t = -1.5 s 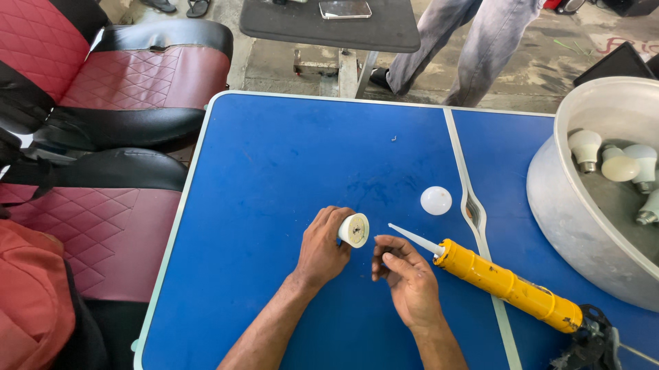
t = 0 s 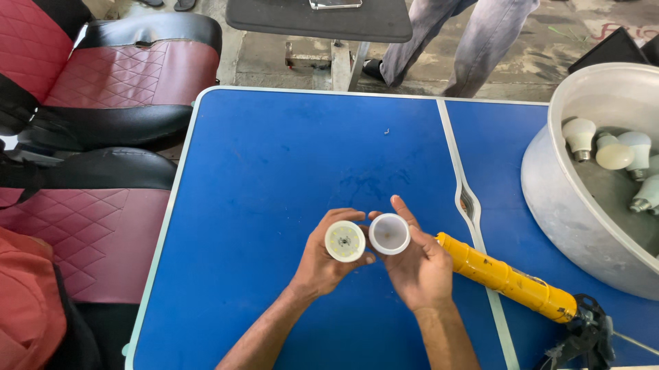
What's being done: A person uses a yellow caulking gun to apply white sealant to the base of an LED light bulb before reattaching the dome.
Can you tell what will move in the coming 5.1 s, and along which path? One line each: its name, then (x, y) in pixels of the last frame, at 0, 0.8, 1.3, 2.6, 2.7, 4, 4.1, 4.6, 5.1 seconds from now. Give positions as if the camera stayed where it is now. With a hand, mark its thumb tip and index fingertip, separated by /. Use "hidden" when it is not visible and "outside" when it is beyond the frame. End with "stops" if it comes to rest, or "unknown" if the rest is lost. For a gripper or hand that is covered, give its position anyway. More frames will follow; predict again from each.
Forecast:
white LED bulb base: (345, 242) (324, 233) (317, 233) (326, 224) (326, 228) (330, 222) (329, 227) (327, 233) (325, 230)
translucent white bulb dome: (389, 233) (365, 245) (356, 249) (359, 245) stops
left hand: (376, 259)/(364, 217) (353, 265)/(356, 225) (341, 267)/(352, 230) (347, 253)/(360, 223) (352, 256)/(361, 223) (356, 245)/(363, 225) (357, 254)/(364, 226) (358, 263)/(365, 230) (356, 258)/(366, 229)
right hand: (412, 226)/(394, 199) (399, 275)/(433, 240) (345, 281)/(390, 214) (350, 290)/(386, 214) (363, 277)/(401, 210) (346, 298)/(385, 238) (372, 276)/(410, 223) (352, 298)/(404, 235) (401, 278)/(440, 230)

